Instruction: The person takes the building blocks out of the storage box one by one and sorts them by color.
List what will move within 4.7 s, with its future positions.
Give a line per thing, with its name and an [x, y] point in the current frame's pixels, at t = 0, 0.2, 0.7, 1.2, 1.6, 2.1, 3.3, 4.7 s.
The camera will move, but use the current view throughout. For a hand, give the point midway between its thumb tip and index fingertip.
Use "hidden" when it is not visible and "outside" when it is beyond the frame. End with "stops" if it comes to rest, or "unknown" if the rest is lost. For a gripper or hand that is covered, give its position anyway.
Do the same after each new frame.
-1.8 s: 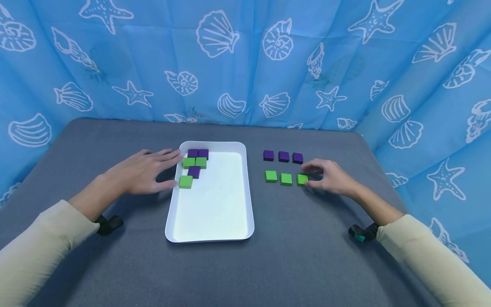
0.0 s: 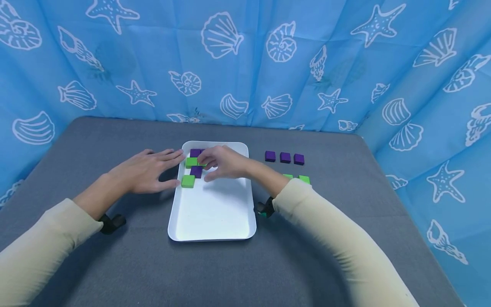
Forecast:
green block: [188, 181] [188, 181] [188, 181] [188, 183] [188, 183] [187, 185] [242, 169] [319, 179]
right hand: [206, 172] [201, 177] [197, 183] [194, 183] [193, 183] [193, 184] [247, 168] [327, 178]

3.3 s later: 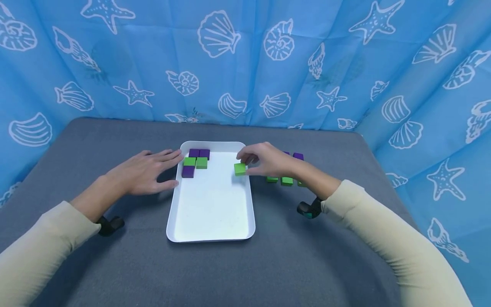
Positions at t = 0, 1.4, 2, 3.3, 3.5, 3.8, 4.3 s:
green block: [240, 169] [318, 178] [318, 182] hidden hidden [317, 181] [317, 181]
right hand: [246, 167] [326, 177] [325, 181] [239, 148] [225, 153] [208, 163] [200, 171]

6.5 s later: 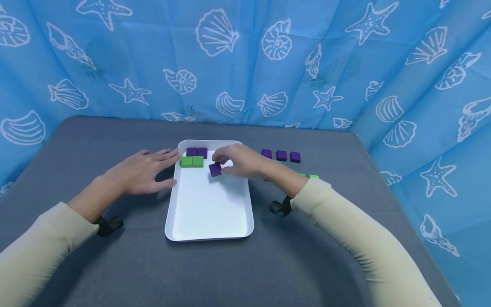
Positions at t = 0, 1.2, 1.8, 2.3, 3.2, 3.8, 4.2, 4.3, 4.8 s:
purple block: [216, 170] [307, 154] [309, 158] stops
right hand: [222, 167] [315, 153] [317, 159] [313, 154] [261, 137] [224, 147] [209, 155] [207, 157] [205, 162]

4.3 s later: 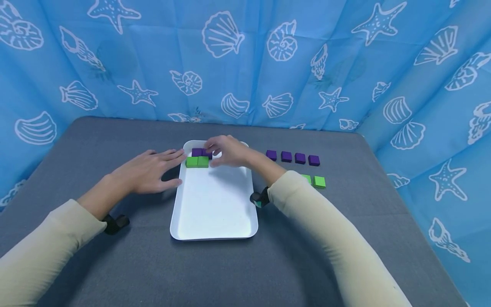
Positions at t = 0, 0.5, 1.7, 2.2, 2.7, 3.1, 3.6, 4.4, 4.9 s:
green block: [203, 162] [204, 162] [213, 164] [249, 159] [290, 166] [323, 176] [338, 184] stops
right hand: [212, 157] [210, 162] [219, 161] [255, 158] [296, 165] [330, 175] [346, 183] [331, 174] [286, 158]

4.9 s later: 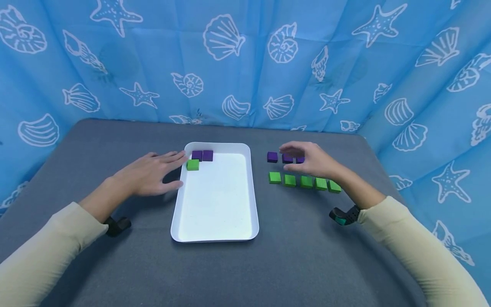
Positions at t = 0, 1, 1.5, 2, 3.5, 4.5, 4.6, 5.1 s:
purple block: [207, 155] [207, 155] [207, 155] [206, 157] [227, 156] [298, 150] [304, 152] [326, 160]
right hand: [287, 159] [227, 153] [218, 158] [215, 156] [235, 155] [307, 150] [313, 152] [334, 160]

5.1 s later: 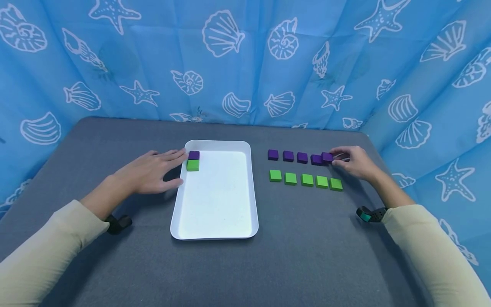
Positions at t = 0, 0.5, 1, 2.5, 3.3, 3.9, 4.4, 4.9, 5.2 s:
green block: [193, 165] [193, 165] [193, 165] [193, 165] [193, 165] [192, 167] [191, 170] [196, 173] [200, 172]
right hand: [335, 158] [337, 162] [335, 155] [227, 144] [201, 164] [199, 166] [199, 168] [204, 172] [208, 172]

